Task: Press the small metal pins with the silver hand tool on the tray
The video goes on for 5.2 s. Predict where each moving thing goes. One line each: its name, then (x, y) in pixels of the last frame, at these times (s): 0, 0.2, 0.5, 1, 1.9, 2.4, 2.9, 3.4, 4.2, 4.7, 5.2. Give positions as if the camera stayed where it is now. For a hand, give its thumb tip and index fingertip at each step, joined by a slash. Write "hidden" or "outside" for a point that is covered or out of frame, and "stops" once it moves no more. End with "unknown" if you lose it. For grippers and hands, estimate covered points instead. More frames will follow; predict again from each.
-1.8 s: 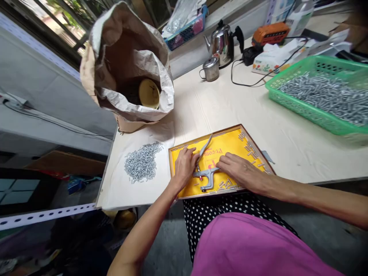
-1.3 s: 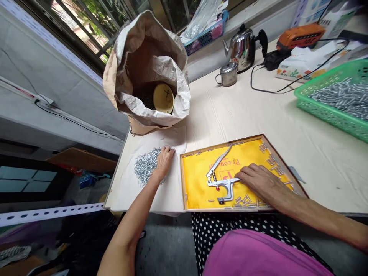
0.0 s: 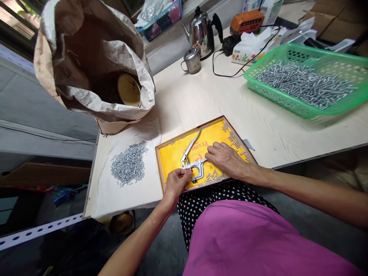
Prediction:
small metal pin: hidden hidden hidden hidden hidden hidden hidden hidden hidden (174, 159) (187, 168)
left hand: (195, 170)/(190, 176) (196, 170)/(191, 177) (197, 170)/(191, 178) (196, 171)/(191, 179) (194, 173)/(192, 179) (200, 165)/(195, 148) (199, 162)/(200, 160) (187, 150)/(190, 148) (149, 141)/(153, 143) (175, 158)/(174, 160) (191, 166)/(185, 173)
right hand: (209, 157)/(210, 161) (209, 157)/(209, 161) (209, 157)/(210, 161) (210, 158)/(209, 162) (207, 161)/(199, 143) (203, 161)/(202, 149) (202, 158)/(203, 156) (205, 164)/(205, 167) (208, 158)/(210, 161) stops

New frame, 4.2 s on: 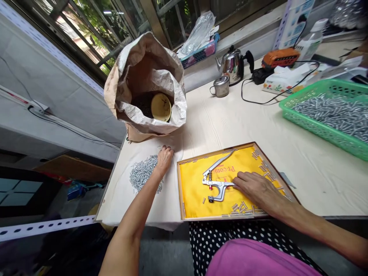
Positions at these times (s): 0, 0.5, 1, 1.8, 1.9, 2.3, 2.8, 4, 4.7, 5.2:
silver hand press pliers: (217, 181) (218, 179) (219, 179) (218, 180) (217, 180) (222, 181) (227, 178) (222, 179) (219, 181) (219, 181)
small metal pin: hidden (198, 178) (211, 191) (212, 193) (211, 193) hidden hidden hidden hidden hidden
left hand: (172, 153)/(175, 156) (200, 177)/(198, 178) (216, 189)/(209, 196) (217, 191)/(208, 198) (216, 191)/(208, 198) (225, 189)/(220, 174) (232, 183)/(228, 173) (214, 189)/(206, 194) (166, 168)/(167, 169) (165, 163)/(167, 166)
right hand: (236, 184)/(238, 188) (236, 183)/(237, 187) (238, 182)/(238, 187) (230, 185)/(224, 161) (229, 184)/(224, 161) (229, 184)/(230, 169) (232, 177)/(232, 174) (239, 183)/(237, 186) stops

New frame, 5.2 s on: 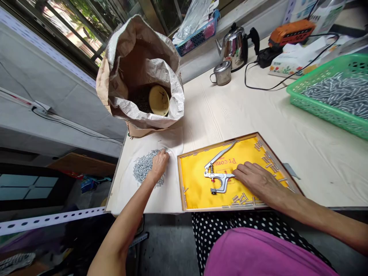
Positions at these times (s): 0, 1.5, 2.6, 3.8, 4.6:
left hand: (165, 157)/(167, 160) (214, 183)/(210, 189) (214, 183)/(210, 189) (224, 174)/(224, 170) (208, 180)/(203, 185)
right hand: (239, 177)/(236, 180) (238, 176)/(235, 178) (230, 176)/(227, 157) (231, 170)/(230, 170) (228, 185)/(229, 179)

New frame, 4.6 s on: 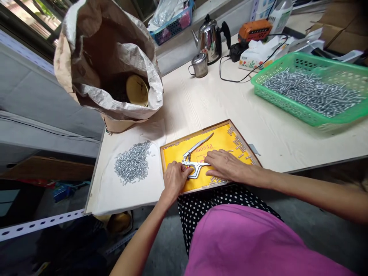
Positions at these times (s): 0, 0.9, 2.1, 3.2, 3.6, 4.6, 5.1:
silver hand press pliers: (195, 162) (194, 163) (194, 162) (201, 164) (204, 163) (194, 168) (193, 167)
left hand: (189, 167)/(185, 172) (151, 157)/(154, 159) (195, 170)/(186, 178) (204, 169)/(202, 151) (205, 167)/(204, 164) (188, 175)/(183, 181) (162, 170)/(162, 168)
right hand: (206, 168)/(207, 164) (204, 164)/(207, 166) (204, 166)/(201, 156) (208, 166)/(200, 150) (208, 163)/(210, 163) (206, 171)/(205, 169) (205, 165)/(208, 168)

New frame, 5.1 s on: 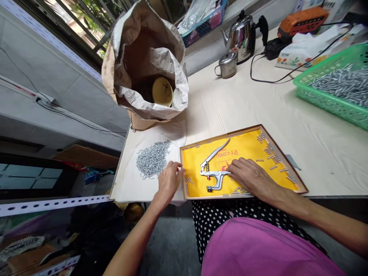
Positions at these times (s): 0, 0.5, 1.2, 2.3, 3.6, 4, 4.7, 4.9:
silver hand press pliers: (214, 171) (214, 170) (215, 169) (215, 169) (221, 166) (220, 165) (217, 173) (217, 172)
left hand: (181, 170)/(181, 168) (168, 152)/(170, 153) (212, 178)/(206, 184) (214, 180)/(206, 187) (227, 169)/(224, 160) (231, 179)/(232, 175) (189, 176)/(188, 179) (172, 154)/(171, 156)
right hand: (229, 172)/(231, 175) (228, 172)/(229, 174) (229, 171)/(229, 173) (226, 174)/(220, 152) (227, 167)/(227, 159) (231, 149)/(233, 151) (231, 176)/(232, 177) (231, 177)/(232, 178)

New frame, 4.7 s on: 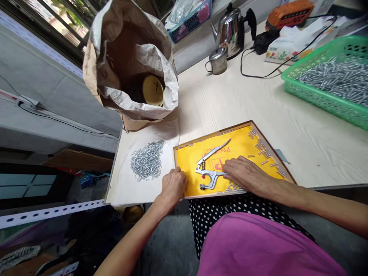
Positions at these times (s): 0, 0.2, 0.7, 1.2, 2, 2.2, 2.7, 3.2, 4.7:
silver hand press pliers: (210, 170) (210, 170) (210, 169) (210, 169) (211, 168) (211, 168) (210, 168) (220, 168) (213, 163)
small metal pin: hidden hidden hidden (198, 174) (203, 180) (203, 180) (203, 181) hidden hidden
left hand: (182, 175)/(182, 178) (165, 154)/(165, 156) (160, 152)/(162, 153) (200, 174)/(199, 174) (210, 179)/(200, 185) (209, 179)/(200, 186) (207, 178)/(200, 185) (225, 173)/(226, 151) (239, 177)/(236, 177)
right hand: (223, 173)/(225, 174) (223, 174)/(225, 175) (224, 173)/(226, 174) (223, 173)/(224, 172) (224, 173)/(225, 173) (225, 174)/(224, 171) (226, 173)/(217, 150) (230, 174)/(225, 154) (230, 140)/(230, 142)

